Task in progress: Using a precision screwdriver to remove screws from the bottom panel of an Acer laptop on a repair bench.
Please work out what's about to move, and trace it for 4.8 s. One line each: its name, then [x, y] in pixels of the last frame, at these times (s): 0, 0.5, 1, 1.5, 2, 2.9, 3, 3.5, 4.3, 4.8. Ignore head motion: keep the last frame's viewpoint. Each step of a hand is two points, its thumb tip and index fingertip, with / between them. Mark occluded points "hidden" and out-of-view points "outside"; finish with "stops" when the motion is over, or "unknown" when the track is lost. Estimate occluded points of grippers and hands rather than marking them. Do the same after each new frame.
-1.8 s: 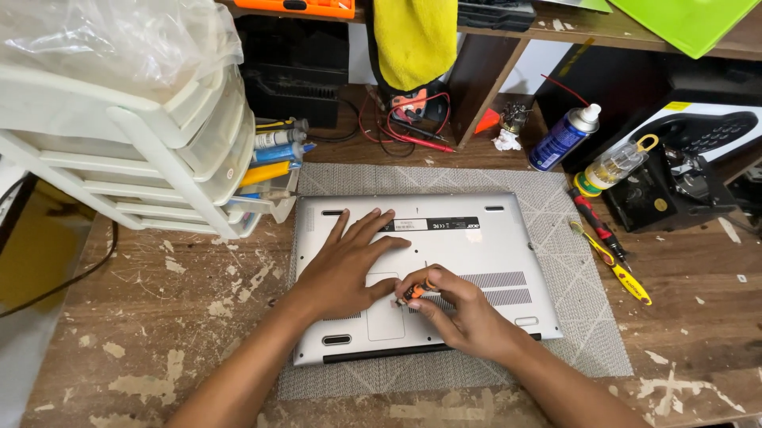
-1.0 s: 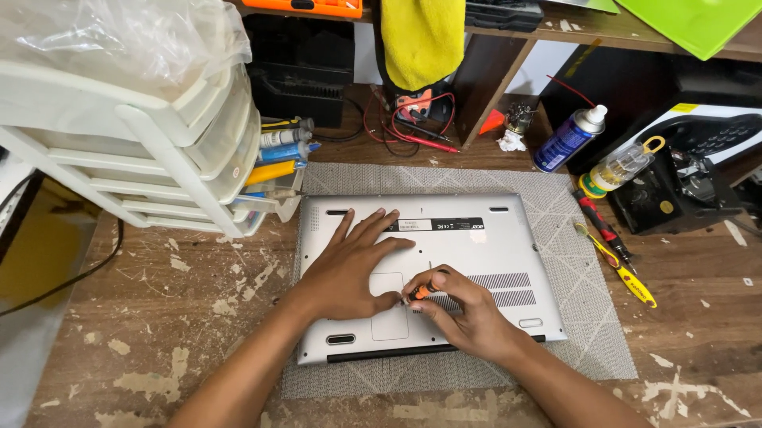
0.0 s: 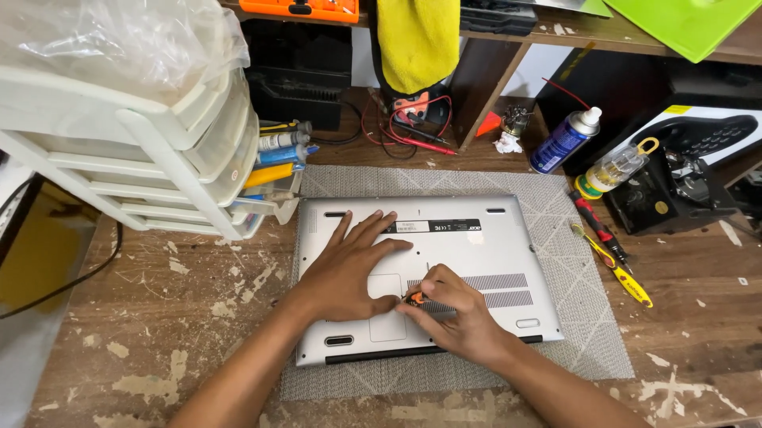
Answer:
orange and black precision screwdriver: [417, 297] [408, 300] [465, 268] [474, 248] [470, 250] [478, 246] [478, 246] [476, 249] [483, 241] [487, 240]
left hand: [398, 308]/[411, 247] [404, 303]/[412, 248] [403, 308]/[412, 246] [417, 294]/[422, 265] [429, 291]/[432, 279] [424, 282]/[421, 279] [424, 285]/[421, 284] [419, 282]/[425, 278] [428, 327]/[426, 239] [390, 243]/[391, 230]
right hand: [402, 311]/[425, 285] [403, 314]/[411, 288] [436, 284]/[488, 233] [464, 259]/[508, 203] [453, 271]/[496, 212] [468, 255]/[508, 207] [468, 256]/[509, 208] [463, 261]/[509, 213] [476, 250]/[518, 206] [477, 248]/[522, 202]

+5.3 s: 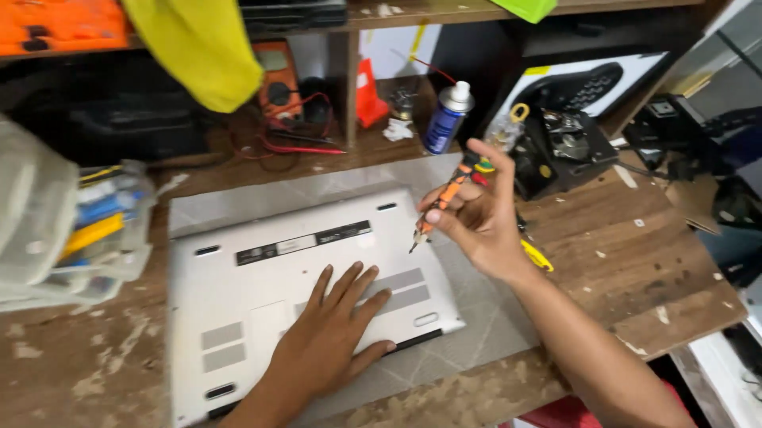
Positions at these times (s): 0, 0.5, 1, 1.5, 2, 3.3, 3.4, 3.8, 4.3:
silver Acer laptop: [310, 294] [310, 294] [312, 291] [308, 316] [309, 334] [306, 344] stops
orange and black precision screwdriver: [445, 196] [502, 213] [485, 209] [483, 199] [493, 208] [472, 245] stops
left hand: [393, 344]/[387, 293] [452, 293]/[425, 229] [435, 242]/[402, 190] [448, 281]/[419, 218] [455, 313]/[431, 244] [453, 300]/[445, 266] stops
right hand: [429, 216]/[469, 148] [487, 230]/[528, 175] [470, 224]/[513, 175] [471, 209]/[517, 162] [475, 227]/[516, 183] [465, 266]/[484, 232] [468, 262]/[483, 232] [464, 263]/[489, 230] [467, 258]/[484, 223]

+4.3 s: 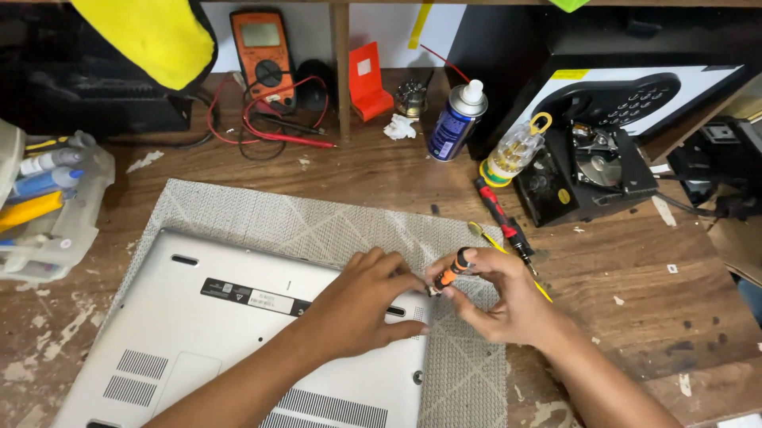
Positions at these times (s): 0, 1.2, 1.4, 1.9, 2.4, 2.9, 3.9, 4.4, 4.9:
orange and black precision screwdriver: [450, 273] [452, 279] [446, 283] [452, 271] [453, 277] [452, 281] [448, 286] [450, 286] [452, 290]
right hand: [447, 293]/[466, 259] [439, 298]/[468, 263] [438, 303]/[459, 264] [450, 288]/[482, 257] [438, 293]/[472, 264] [438, 298]/[469, 265] [431, 298]/[461, 271] [435, 305]/[460, 274] [437, 306]/[462, 280]

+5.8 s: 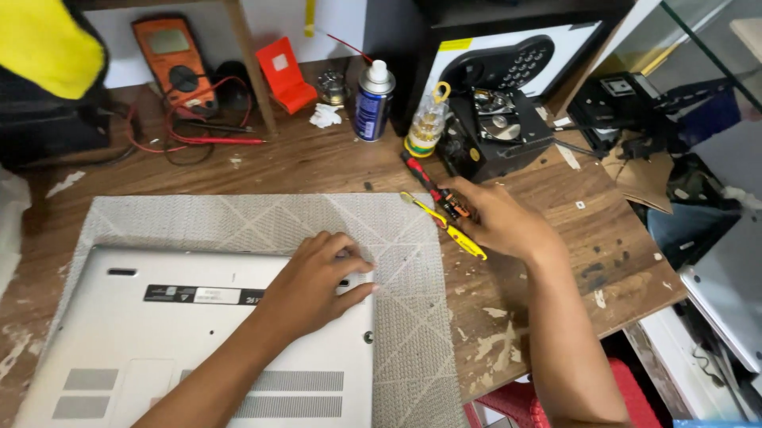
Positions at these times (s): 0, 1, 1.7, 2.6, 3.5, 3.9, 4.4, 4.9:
silver Acer laptop: [211, 352] [223, 367] [224, 354] [216, 329] [229, 330] [235, 331] [225, 332] [240, 365]
orange and black precision screwdriver: [462, 209] [470, 229] stops
left hand: [371, 289]/[371, 274] [268, 315]/[257, 265] [154, 318]/[86, 294] [109, 335]/[89, 320] [62, 337]/[56, 320] [91, 344]/[76, 320] [53, 351]/[43, 317] [38, 409]/[75, 352]
right hand: [459, 219]/[435, 183] [399, 331]/[391, 301] [390, 414]/[388, 332] [369, 290]/[371, 256] [372, 282]/[377, 243] [365, 286]/[380, 237] [359, 286]/[379, 234] [391, 261]/[393, 186]

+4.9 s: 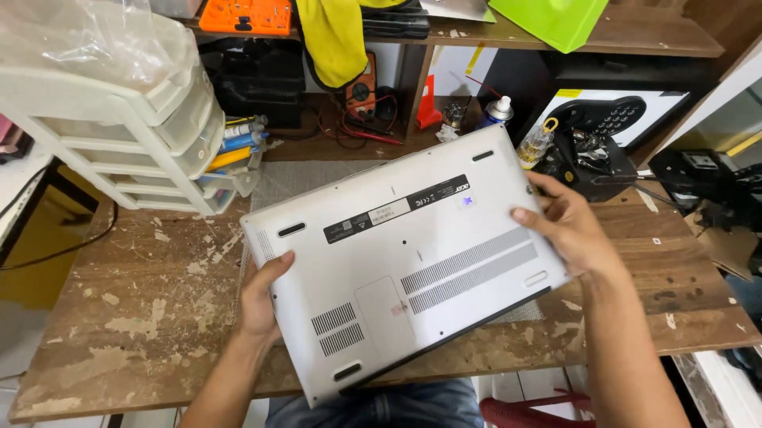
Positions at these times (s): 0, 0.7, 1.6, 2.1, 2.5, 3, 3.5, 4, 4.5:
silver Acer laptop: [407, 256] [416, 238] [407, 242] [383, 232] [374, 233] [385, 236] [383, 231] stops
left hand: [295, 247]/[301, 230] [264, 256]/[307, 263] [403, 296]/[424, 313] [392, 266]/[404, 264] [399, 300]/[409, 282] [404, 297]/[408, 288] [413, 292]/[407, 276] [432, 230]/[435, 215] [489, 248]/[490, 236]
right hand: [512, 217]/[517, 171] [484, 229]/[478, 213] [362, 194]/[375, 169] [322, 198]/[337, 177] [323, 198]/[336, 177] [399, 189]/[400, 169] [476, 183]/[466, 163] [492, 183]/[478, 170] [566, 244]/[570, 231]

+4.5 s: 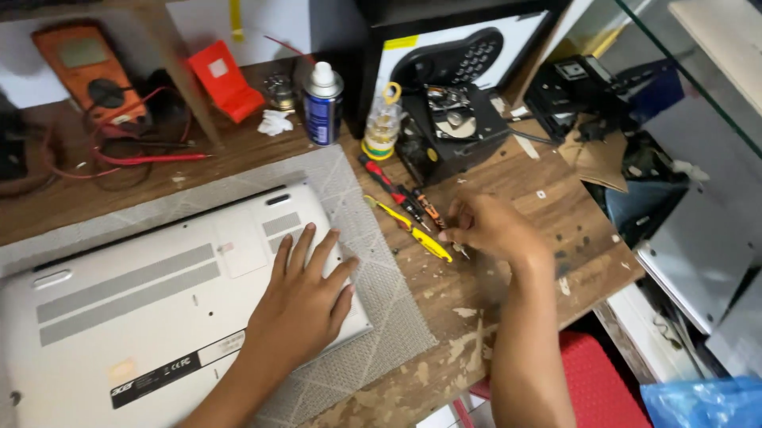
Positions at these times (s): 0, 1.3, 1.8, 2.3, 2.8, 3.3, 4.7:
orange and black precision screwdriver: [433, 215] [206, 293] [206, 289] [206, 301] [214, 309] [195, 302] [320, 248]
left hand: [350, 290]/[353, 265] [162, 300]/[207, 314] [147, 306]/[191, 316] [159, 317]/[193, 333] [166, 334]/[205, 339] [149, 317]/[193, 324] [262, 303]/[269, 302]
right hand: [448, 239]/[451, 219] outside unknown

